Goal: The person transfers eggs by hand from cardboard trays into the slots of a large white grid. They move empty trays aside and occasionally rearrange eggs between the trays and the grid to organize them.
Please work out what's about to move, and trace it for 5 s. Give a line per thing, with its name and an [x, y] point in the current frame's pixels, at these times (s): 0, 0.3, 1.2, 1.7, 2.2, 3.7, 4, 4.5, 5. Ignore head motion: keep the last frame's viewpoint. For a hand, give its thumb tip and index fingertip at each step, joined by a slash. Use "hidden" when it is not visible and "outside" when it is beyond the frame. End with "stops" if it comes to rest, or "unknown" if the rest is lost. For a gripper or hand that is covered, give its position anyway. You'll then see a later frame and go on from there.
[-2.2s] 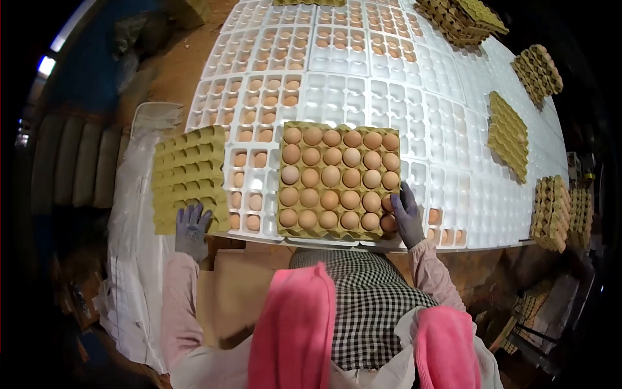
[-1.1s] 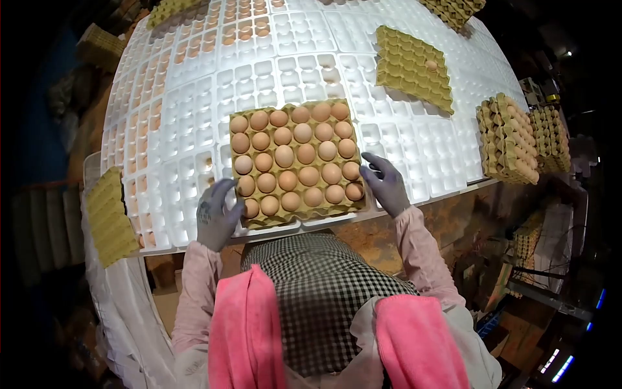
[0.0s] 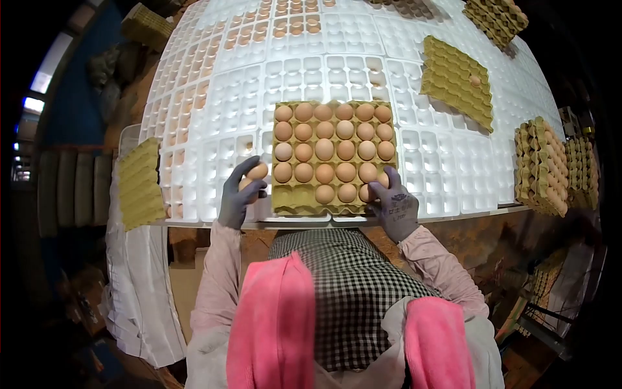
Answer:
handful of brown eggs: [253, 177] [280, 160] [235, 195] [219, 208] [219, 208] hidden hidden hidden hidden
handful of brown eggs: [375, 186] [381, 191] [240, 188] [242, 178] [242, 178] hidden hidden hidden hidden
handful of brown eggs: hidden hidden hidden hidden hidden hidden [281, 136] [298, 146] [323, 147]
handful of brown eggs: hidden hidden hidden hidden hidden hidden [321, 160] [360, 156] [396, 151]
left hand: [260, 182]/[261, 161] [278, 181]/[276, 164] [213, 201]/[209, 187] [264, 186]/[267, 169] [328, 184]/[329, 168] [177, 171]/[172, 162] [179, 170]/[177, 159] [295, 153]/[298, 140] [327, 154]/[324, 132]
right hand: [373, 206]/[374, 187] [366, 200]/[375, 180] [212, 185]/[207, 169] [318, 206]/[311, 193] [352, 200]/[351, 180] [180, 177]/[176, 163] [186, 181]/[181, 168] [365, 164]/[367, 152] [392, 158]/[400, 141]

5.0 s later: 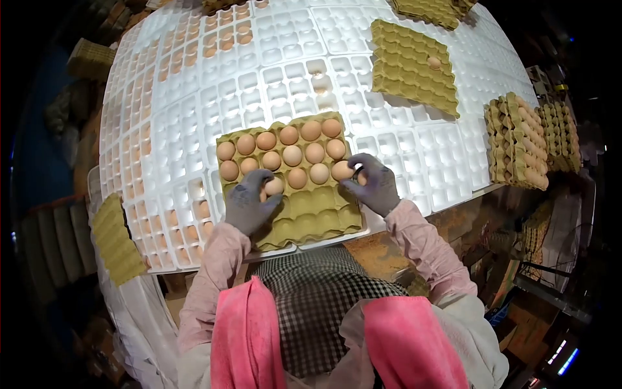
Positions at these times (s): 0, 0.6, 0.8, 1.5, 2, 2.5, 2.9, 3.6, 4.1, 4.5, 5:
handful of brown eggs: [269, 188] [263, 175] [170, 216] hidden hidden hidden hidden hidden hidden hidden hidden
handful of brown eggs: [349, 173] [338, 145] [231, 194] [166, 189] hidden hidden hidden hidden hidden hidden hidden
handful of brown eggs: hidden hidden hidden hidden [220, 168] [193, 166] [229, 165] [154, 173] hidden hidden hidden
handful of brown eggs: hidden hidden hidden hidden [249, 159] [314, 153] [351, 147] [184, 164] [155, 156] [158, 150] hidden
handful of brown eggs: hidden hidden hidden hidden hidden hidden hidden hidden hidden [225, 142] [206, 134]
handful of brown eggs: hidden hidden hidden hidden hidden hidden hidden hidden [288, 155] [288, 155] [315, 145]
left hand: [275, 193]/[267, 170] [269, 192]/[258, 171] [189, 219]/[179, 207] [158, 198]/[153, 185] [210, 183]/[209, 165] [192, 167]/[194, 154] [231, 168]/[227, 150] [163, 181]/[157, 166] [147, 162]/[145, 152] [152, 158]/[146, 146] [218, 136]/[216, 124]
right hand: [347, 180]/[353, 159] [341, 154]/[344, 137] [242, 201]/[242, 180] [164, 186]/[155, 174] [253, 169]/[248, 157] [319, 184]/[315, 168] [348, 147]/[344, 130] [194, 172]/[199, 150] [159, 171]/[154, 160] [183, 160]/[179, 145] [317, 141]/[318, 127]

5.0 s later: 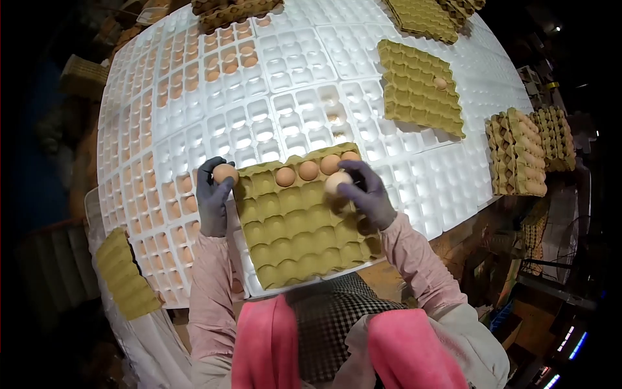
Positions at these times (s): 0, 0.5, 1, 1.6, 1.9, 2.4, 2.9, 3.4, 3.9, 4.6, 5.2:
green cardboard egg tray: [125, 275] [125, 275] [125, 275] [125, 275] [125, 275] [122, 274] [144, 249] hidden hidden hidden hidden
green cardboard egg tray: [305, 216] [305, 216] [305, 216] [305, 216] [305, 216] [305, 216] [295, 217] [135, 260] [138, 250] stops
handful of brown eggs: [224, 175] [258, 175] [279, 161] [178, 165] [176, 163] [173, 160] hidden hidden hidden hidden hidden
handful of brown eggs: [338, 182] [360, 152] [354, 157] [194, 150] [190, 152] [184, 155] hidden hidden hidden hidden hidden
left hand: [239, 177]/[234, 163] [259, 178]/[251, 161] [282, 180]/[269, 164] [167, 162]/[165, 151] [154, 167]/[145, 155] [149, 280]/[126, 271] [182, 265]/[156, 252] [150, 311]/[156, 299] [137, 311]/[134, 297] [391, 337]/[401, 305] [518, 324]/[537, 310]
right hand: [343, 181]/[342, 164] [371, 156]/[363, 139] [354, 167]/[355, 146] [184, 161]/[180, 146] [153, 153]/[149, 139] [306, 167]/[321, 141] [368, 207]/[373, 217] [114, 214]/[121, 209] [139, 315]/[124, 280] [542, 336]/[544, 335] [469, 160]/[472, 142]

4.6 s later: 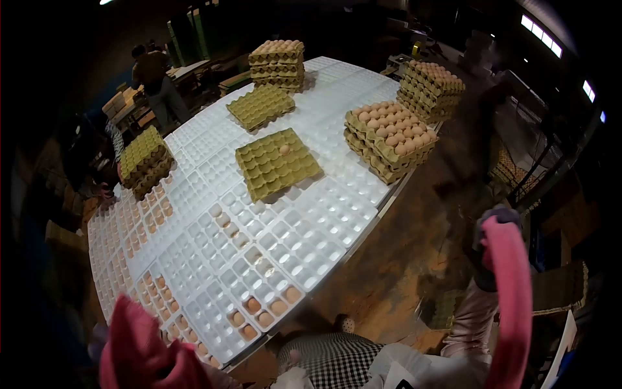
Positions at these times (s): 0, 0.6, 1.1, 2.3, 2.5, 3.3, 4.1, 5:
green cardboard tray with one egg: [278, 163] [278, 163] [275, 167] [279, 142] stops
green cardboard egg tray: [392, 128] [392, 128] [392, 128] [389, 135] [380, 132] [240, 258] stops
handful of brown eggs: hidden hidden hidden hidden hidden [241, 301] [237, 289] [194, 338]
left hand: [243, 323]/[238, 299] [386, 260]/[403, 229] [334, 215]/[342, 189] [371, 131]/[360, 141] [361, 129]/[344, 137] [211, 291]/[203, 287] [256, 302]/[247, 289] [202, 338]/[191, 330]
right hand: [497, 234]/[496, 230] [320, 184]/[320, 170] [308, 162]/[312, 151] [411, 128]/[405, 130] [407, 135]/[407, 130] [268, 227]/[265, 216] [279, 245]/[268, 234] [282, 265]/[280, 259]

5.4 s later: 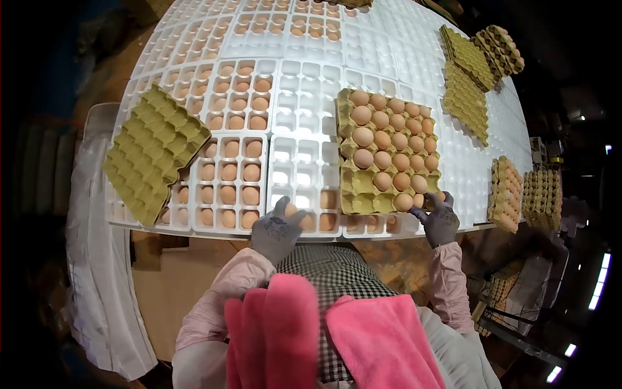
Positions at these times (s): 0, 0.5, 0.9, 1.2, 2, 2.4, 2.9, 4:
handful of brown eggs: [428, 199] [427, 197] [435, 197] [449, 206] [422, 197] [307, 187] hidden hidden
handful of brown eggs: hidden hidden [391, 177] [407, 188] [356, 172] [274, 166] hidden hidden
handful of brown eggs: hidden hidden hidden hidden hidden hidden [363, 150] [347, 133]
handful of brown eggs: hidden hidden hidden hidden hidden hidden [420, 171] [442, 161]
left hand: [299, 235]/[301, 216] [295, 200]/[301, 187] [393, 190]/[398, 172] [408, 210]/[410, 201] [367, 188]/[355, 164] [280, 171]/[278, 156] [290, 117]/[294, 108] [385, 144]/[375, 122]
right hand: [413, 210]/[429, 196] [417, 216]/[426, 191] [433, 209]/[439, 190] [473, 197]/[455, 188] [438, 194]/[416, 181] [306, 199]/[300, 185] [299, 165]/[303, 139] [441, 173]/[441, 158]

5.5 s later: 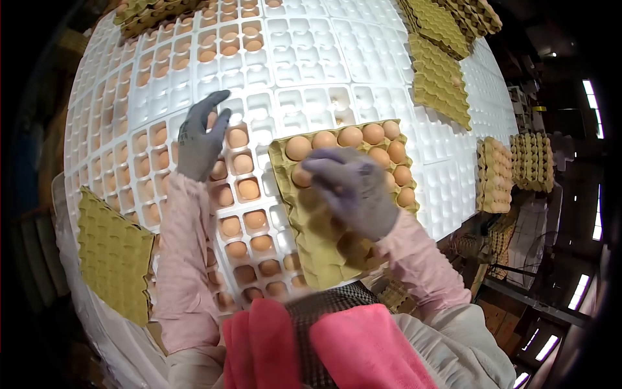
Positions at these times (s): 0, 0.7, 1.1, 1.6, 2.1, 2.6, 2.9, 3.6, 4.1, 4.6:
handful of brown eggs: [299, 160] [318, 177] [341, 189] [168, 126] [122, 96] hidden hidden hidden hidden hidden
handful of brown eggs: hidden [372, 167] [367, 157] [225, 103] [159, 77] hidden hidden hidden hidden hidden
handful of brown eggs: hidden hidden hidden hidden hidden hidden [329, 140] [383, 183] [362, 139] [205, 83]
handful of brown eggs: hidden hidden hidden hidden hidden hidden [354, 137] [437, 194] [422, 170] [239, 66]
left hand: [232, 120]/[232, 97] [316, 189]/[313, 155] [343, 214]/[332, 187] [177, 128]/[168, 117] [125, 87]/[130, 82] [149, 86]/[150, 74] [318, 146]/[325, 121] [391, 186]/[379, 162] [367, 154]/[358, 130] [224, 99]/[219, 83]
right hand: [312, 181]/[307, 170] [369, 194]/[366, 186] [363, 176]/[362, 161] [224, 116]/[229, 88] [151, 101]/[150, 91] [168, 167]/[162, 153] [361, 150]/[354, 128] [436, 201]/[433, 179] [418, 181]/[417, 158] [241, 87]/[237, 69]

